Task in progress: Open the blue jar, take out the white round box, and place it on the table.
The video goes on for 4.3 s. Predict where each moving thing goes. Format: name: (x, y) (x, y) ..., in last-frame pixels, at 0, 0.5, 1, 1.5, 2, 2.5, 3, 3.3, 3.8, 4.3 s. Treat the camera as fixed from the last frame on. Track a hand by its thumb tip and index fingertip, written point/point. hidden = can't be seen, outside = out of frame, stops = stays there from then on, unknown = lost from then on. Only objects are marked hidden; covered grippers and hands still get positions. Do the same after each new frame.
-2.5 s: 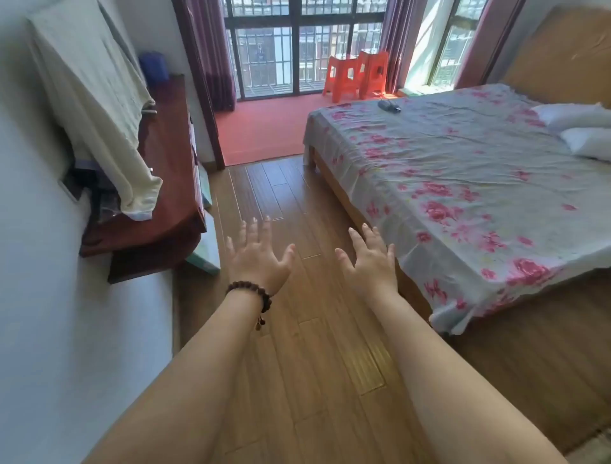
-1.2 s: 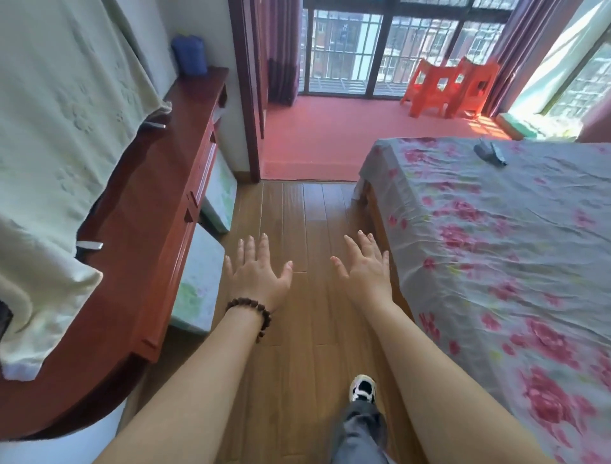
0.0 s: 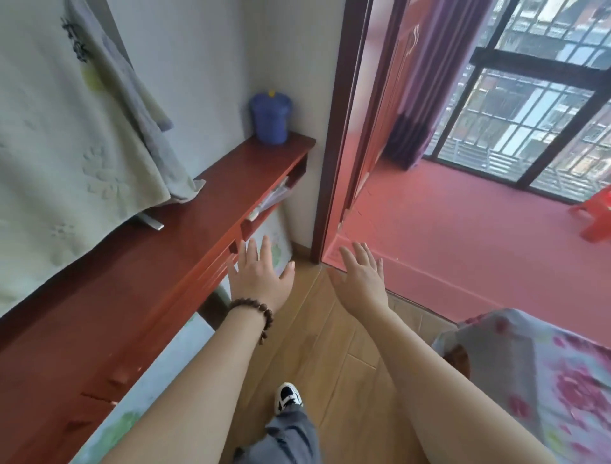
blue jar lid with yellow knob: (271, 98) (271, 98) (271, 98) (271, 98) (270, 99) (303, 128) (298, 151) (299, 138) stops
left hand: (289, 261)/(264, 233) (281, 147)/(259, 133) (274, 108)/(251, 100) (286, 108)/(255, 100) stops
right hand: (332, 266)/(342, 243) (315, 148)/(321, 135) (294, 105)/(292, 95) (275, 98)/(272, 88) (273, 94)/(271, 92) (307, 121)/(305, 118) (302, 140)/(300, 139) (301, 123)/(301, 117) (277, 107)/(273, 99) (278, 108)/(269, 108)

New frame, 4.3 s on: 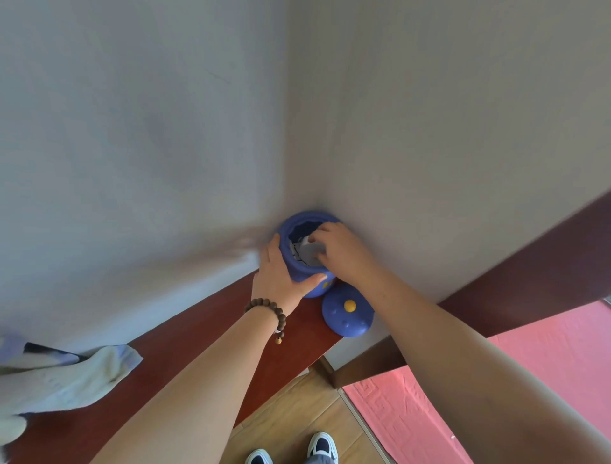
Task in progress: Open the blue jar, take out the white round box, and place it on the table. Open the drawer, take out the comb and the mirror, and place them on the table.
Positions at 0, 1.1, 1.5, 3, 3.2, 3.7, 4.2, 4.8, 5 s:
blue jar lid with yellow knob: (347, 310) (347, 310) (347, 310) (347, 310) (347, 310) (340, 309) (358, 300) (309, 236) (309, 239)
white round box: (312, 250) (196, 305) outside outside stops
left hand: (324, 274)/(281, 234) (178, 342)/(125, 320) outside (174, 422)/(145, 378) (264, 362)/(230, 319) (323, 287)/(276, 244) (319, 277)/(276, 238) stops
right hand: (323, 251)/(311, 238) (208, 285)/(207, 276) (16, 455)/(20, 441) (206, 397)/(220, 368) (309, 350)/(321, 327) (352, 307)/(351, 293) (376, 301)/(371, 298) (317, 231)/(320, 239) (316, 230)/(318, 237)

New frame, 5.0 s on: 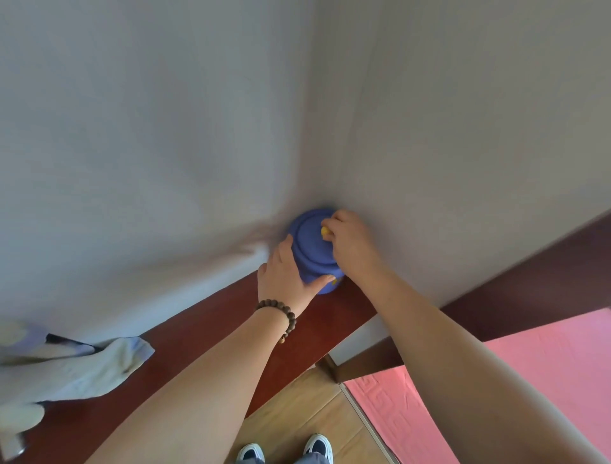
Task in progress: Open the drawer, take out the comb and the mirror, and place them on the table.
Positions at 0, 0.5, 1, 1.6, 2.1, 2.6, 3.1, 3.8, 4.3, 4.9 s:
left hand: (331, 273)/(290, 235) (327, 272)/(284, 232) (190, 364)/(144, 340) outside outside outside outside outside outside outside
right hand: (327, 228)/(330, 235) (329, 241)/(339, 213) (212, 342)/(218, 311) outside outside outside outside outside outside outside

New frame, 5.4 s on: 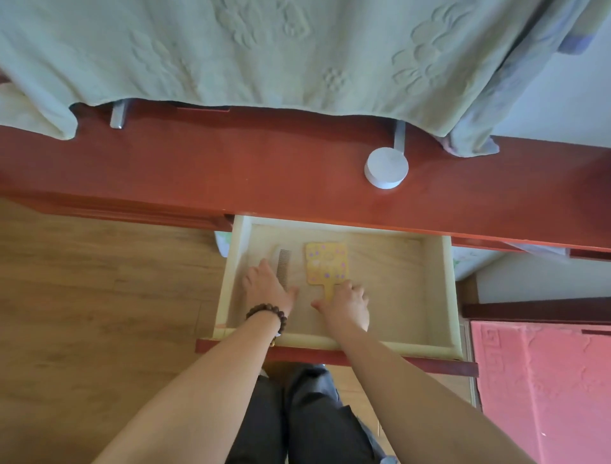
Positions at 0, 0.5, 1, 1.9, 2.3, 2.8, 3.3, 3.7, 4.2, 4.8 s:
red-fronted wooden drawer: (329, 357) (329, 357) (329, 357) (329, 357) (329, 357) (329, 357) (329, 357) (329, 357) (337, 361) (339, 329)
white comb: (281, 263) (280, 264) (268, 235) (290, 166) stops
yellow hand mirror: (327, 266) (328, 265) (329, 255) (334, 163) stops
left hand: (297, 286)/(266, 265) (284, 281)/(276, 283) (273, 257)/(261, 269) (302, 197)/(284, 163) (310, 208)/(294, 170) (308, 221)/(295, 187) (293, 332)/(275, 294) (289, 401)/(239, 353) (312, 367)/(225, 360) (316, 327)/(232, 324)
right hand: (315, 299)/(345, 288) (335, 297)/(341, 292) (356, 288)/(355, 285) (355, 189)/(356, 188) (330, 205)/(341, 188) (326, 207)/(342, 183) (332, 334)/(357, 301) (340, 401)/(419, 380) (365, 375)/(448, 383) (378, 337)/(452, 341)

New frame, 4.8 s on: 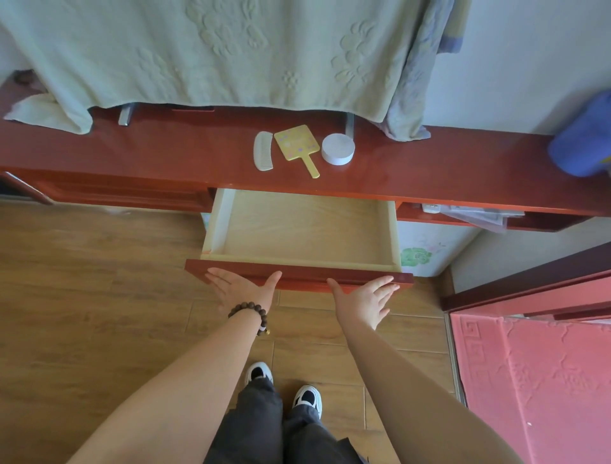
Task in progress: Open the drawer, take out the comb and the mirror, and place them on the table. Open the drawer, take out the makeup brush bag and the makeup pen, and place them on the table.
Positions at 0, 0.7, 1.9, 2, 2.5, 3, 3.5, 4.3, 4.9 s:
red-fronted wooden drawer: (301, 276) (303, 225) (300, 209) stops
red-fronted wooden drawer: (119, 193) (119, 193) (119, 193) (119, 193) (119, 193) (119, 193) (119, 193) (117, 195) (102, 225)
left hand: (279, 270)/(210, 269) (284, 214)/(221, 216) (260, 208)/(232, 189) (246, 211)/(224, 190) (155, 214)/(137, 196) (59, 215)/(57, 192) (62, 197)/(72, 202) (49, 179)/(103, 197) (27, 220)/(85, 231)
right hand: (330, 276)/(393, 279) (328, 220)/(388, 228) (315, 207)/(340, 199) (301, 210)/(318, 201) (191, 219)/(205, 204) (101, 232)/(124, 218) (118, 211)/(140, 209) (187, 194)/(184, 207) (177, 231)/(173, 240)

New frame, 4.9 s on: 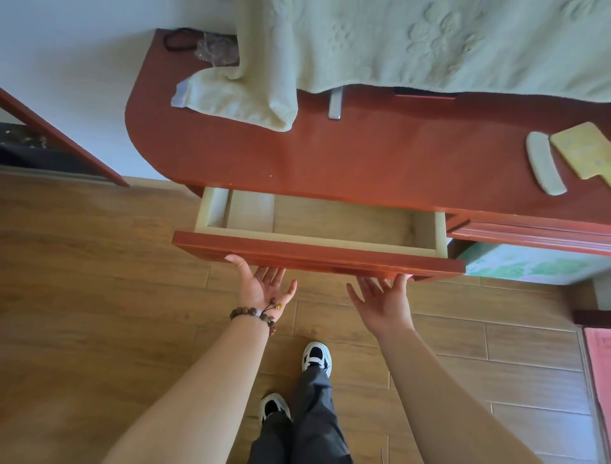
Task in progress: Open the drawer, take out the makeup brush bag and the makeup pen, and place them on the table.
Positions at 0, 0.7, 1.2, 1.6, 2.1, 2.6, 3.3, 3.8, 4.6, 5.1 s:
red-fronted wooden drawer: (317, 258) (311, 325) (312, 341) stops
dark brown makeup pen: hidden (299, 289) (299, 289) (299, 289) (299, 289) (327, 270) (306, 235) (429, 115) (477, 133) (472, 143)
thin silver makeup pen: hidden hidden (319, 246) (319, 246) (319, 246) (312, 252) (326, 221) (472, 130) (498, 140) (506, 142)
left hand: (227, 252)/(274, 257) (216, 322)/(260, 319) (213, 339)/(259, 334) (260, 361)/(268, 360) (311, 279)/(305, 257) (302, 280)/(307, 270) (303, 255)/(302, 249) (411, 160)/(397, 156) (470, 155)/(447, 147) (468, 158)/(443, 149)
right hand: (402, 265)/(373, 268) (402, 330)/(373, 326) (394, 343)/(369, 341) (351, 370)/(342, 371) (361, 271)/(362, 262) (331, 266)/(331, 246) (354, 235)/(355, 236) (468, 172)/(470, 173) (501, 164)/(505, 169) (498, 163)/(512, 158)

